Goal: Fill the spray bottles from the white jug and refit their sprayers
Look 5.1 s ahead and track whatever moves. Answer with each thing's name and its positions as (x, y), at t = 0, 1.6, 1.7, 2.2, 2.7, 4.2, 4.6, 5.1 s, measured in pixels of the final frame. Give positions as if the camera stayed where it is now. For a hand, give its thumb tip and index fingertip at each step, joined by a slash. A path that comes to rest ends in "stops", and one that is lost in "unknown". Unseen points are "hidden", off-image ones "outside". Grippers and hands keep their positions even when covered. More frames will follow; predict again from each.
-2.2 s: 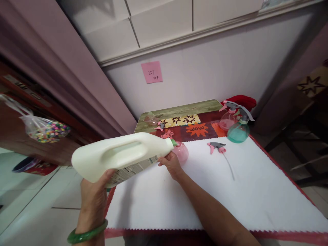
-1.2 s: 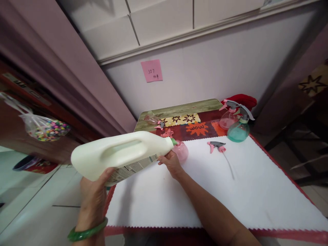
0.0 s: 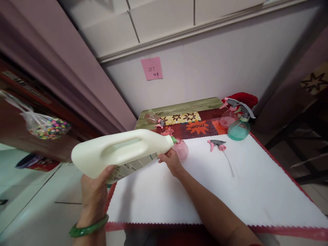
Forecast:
white plastic jug: (122, 153) (122, 153) (123, 153) (133, 158) (131, 151) stops
pink and grey trigger sprayer: (218, 144) (218, 144) (218, 144) (218, 144) (218, 144) (213, 139) (206, 106) (195, 111)
left hand: (116, 162)/(105, 156) (116, 161)/(106, 154) (117, 163)/(108, 156) (114, 173)/(119, 161) (127, 164)/(127, 162) (189, 154)/(175, 143) (190, 160)/(179, 147) (190, 161)/(179, 145)
right hand: (156, 156)/(158, 150) (156, 156)/(159, 150) (156, 155)/(159, 149) (147, 162)/(155, 146) (126, 156)/(135, 124) (216, 136)/(217, 144) (204, 118)/(207, 116) (191, 123)/(193, 119)

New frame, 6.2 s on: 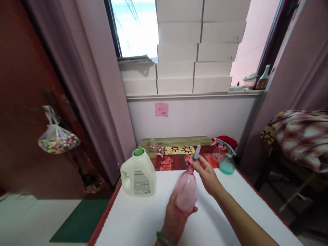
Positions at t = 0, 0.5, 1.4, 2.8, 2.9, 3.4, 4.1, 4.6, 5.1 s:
pink translucent bottle: (186, 191) (185, 197) (190, 195) (196, 203) (195, 203) (195, 196) (192, 195) (191, 196) (194, 199)
pink and grey trigger sprayer: (194, 158) (194, 164) (203, 162) (211, 164) (211, 164) (212, 165) (213, 163) (212, 164) (209, 166)
left hand: (176, 187)/(184, 184) (173, 189)/(186, 189) (177, 185)/(198, 194) (182, 188)/(204, 200) (182, 188)/(202, 198) (204, 210)/(187, 191) (188, 192)/(191, 188) (206, 210)/(180, 189) (182, 185)/(195, 187)
right hand: (192, 162)/(189, 160) (193, 170)/(187, 167) (203, 169)/(196, 165) (210, 166)/(205, 178) (210, 166)/(205, 178) (208, 164)/(203, 174) (207, 165)/(202, 174) (208, 164)/(202, 173) (204, 173)/(199, 180)

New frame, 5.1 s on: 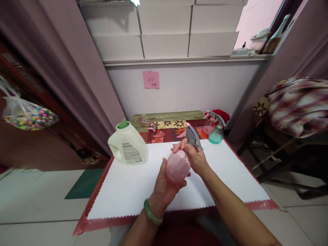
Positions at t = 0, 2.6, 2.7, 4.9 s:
pink translucent bottle: (178, 166) (221, 147) stops
pink and grey trigger sprayer: (192, 136) (228, 132) stops
pink translucent bottle: (145, 121) (145, 121) (145, 121) (167, 172)
pink and grey trigger sprayer: (153, 126) (153, 126) (153, 126) (188, 165)
left hand: (165, 155)/(179, 156) (166, 167)/(166, 168) (166, 166)/(166, 167) (156, 170)/(167, 162)

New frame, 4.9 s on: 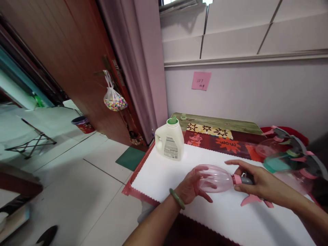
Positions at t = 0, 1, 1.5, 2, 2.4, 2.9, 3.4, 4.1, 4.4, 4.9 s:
pink translucent bottle: (213, 179) (224, 186) (222, 177) (214, 181) (204, 175) (199, 168) (205, 158) (208, 151) stops
pink and grey trigger sprayer: (248, 184) (250, 165) (258, 161) (251, 155) (298, 146) (234, 146) (233, 156) stops
left hand: (199, 172)/(208, 167) (216, 200)/(216, 187) (211, 178)/(205, 164) (197, 167)/(220, 192) (192, 168)/(205, 180) (203, 181)/(193, 164) (210, 169)/(198, 154) (213, 161)/(203, 147) (217, 169)/(201, 147) (164, 158)/(156, 154)
right hand: (236, 180)/(235, 162) (237, 154)/(233, 170) (247, 151)/(239, 160) (243, 149)/(237, 162) (293, 131)/(275, 142) (233, 153)/(232, 149) (234, 160)/(235, 157) (232, 173)/(233, 166) (236, 174)/(238, 167) (177, 154)/(190, 138)

